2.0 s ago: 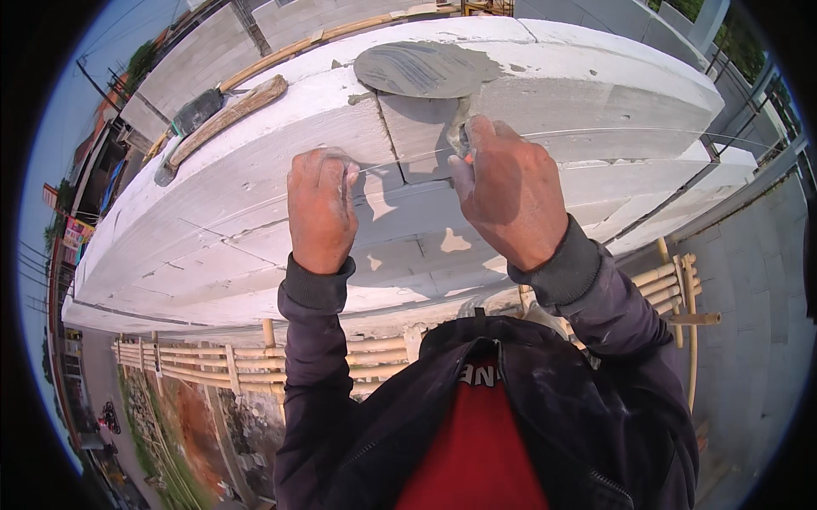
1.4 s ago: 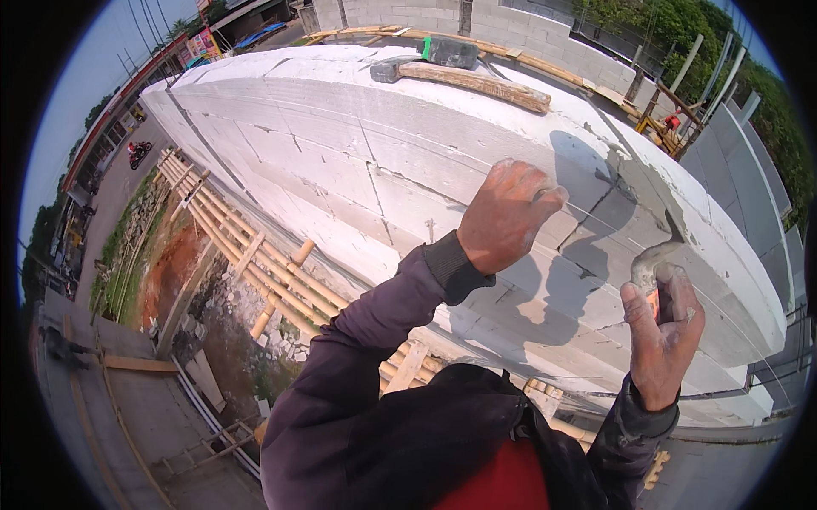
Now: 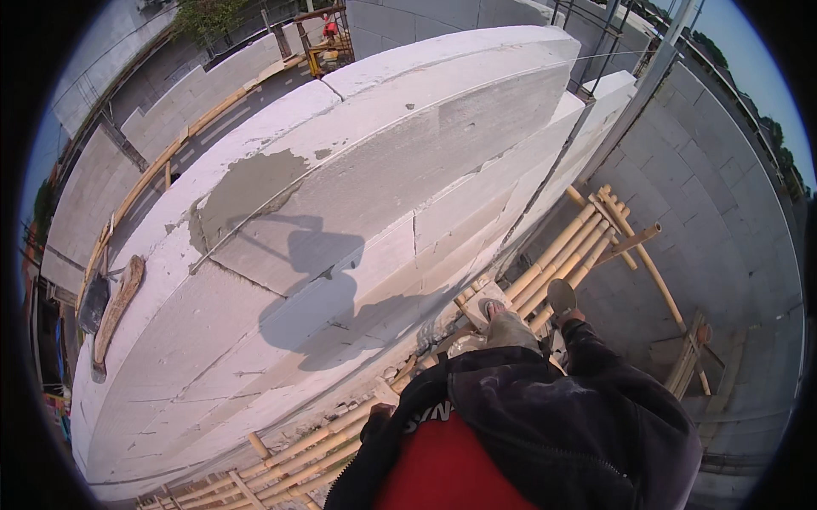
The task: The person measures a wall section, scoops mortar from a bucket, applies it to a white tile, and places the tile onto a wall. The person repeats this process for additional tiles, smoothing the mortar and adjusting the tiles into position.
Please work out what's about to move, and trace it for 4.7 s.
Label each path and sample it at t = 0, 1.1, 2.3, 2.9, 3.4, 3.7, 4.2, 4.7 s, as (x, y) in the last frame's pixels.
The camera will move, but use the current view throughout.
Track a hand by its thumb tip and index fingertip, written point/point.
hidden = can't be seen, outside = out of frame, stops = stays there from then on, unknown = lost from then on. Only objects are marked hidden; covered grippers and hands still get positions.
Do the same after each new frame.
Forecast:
oval-bladed mortar trowel: (562, 297) (600, 286) (644, 225) (593, 145) (601, 144) (597, 136) (607, 132) (614, 197)
left hand: (394, 412)/(392, 412) (467, 278)/(460, 278) (594, 187)/(592, 186) (596, 86)/(591, 79) stops
right hand: (555, 319)/(564, 315) (596, 302)/(600, 313) (635, 234)/(633, 240) (591, 153)/(590, 157) (596, 151)/(595, 155) (596, 146)/(596, 151) (602, 141)/(601, 144) (617, 205)/(617, 211)

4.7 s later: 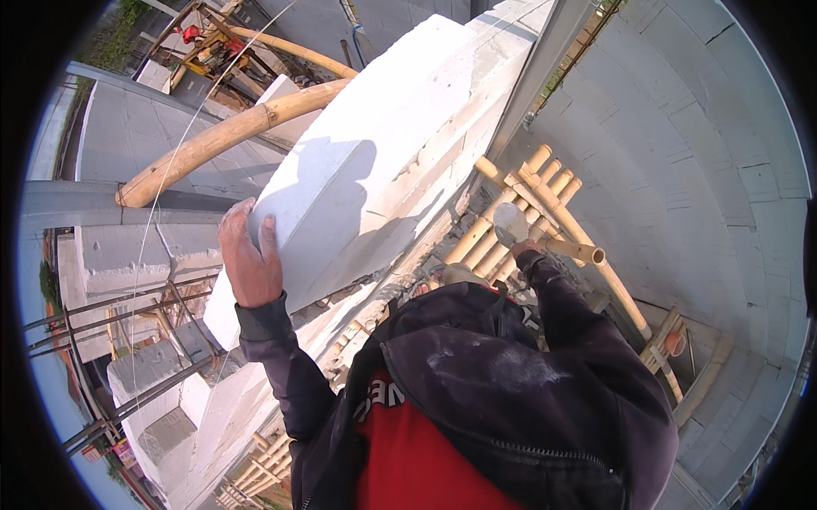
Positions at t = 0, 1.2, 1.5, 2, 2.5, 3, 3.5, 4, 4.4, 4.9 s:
oval-bladed mortar trowel: (509, 224) (525, 253) (533, 253) (564, 274) (560, 252) (476, 268) (366, 286) (358, 338) (349, 381) (356, 389)
left hand: (268, 219)/(253, 203) (260, 216)/(244, 214) (256, 216)/(243, 210) (250, 222)/(235, 216) (228, 248)/(218, 247) (408, 323)/(398, 328) (508, 368)/(516, 372) (505, 369)/(509, 370) (468, 439)/(470, 440) (462, 412)/(465, 414)
right hand: (509, 244)/(513, 248) (524, 282)/(530, 278) (530, 280)/(541, 277) (551, 298)/(561, 301) (562, 259)/(564, 260) (464, 201)/(468, 197) (389, 275)/(388, 268) (373, 332)/(372, 327) (358, 380)/(356, 374) (357, 390)/(356, 384)

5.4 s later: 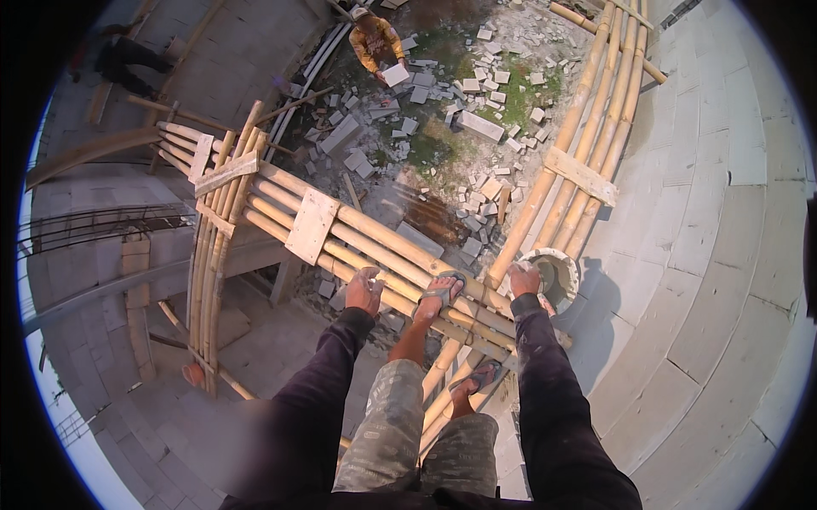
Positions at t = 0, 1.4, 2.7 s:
small white cut block: (396, 74) (495, 389) (496, 376)
left hand: (380, 282)/(374, 270) (475, 353)/(460, 362) (487, 365)/(478, 352)
right hand: (511, 264)/(515, 265) (524, 401)/(514, 395) (518, 408)/(519, 386)

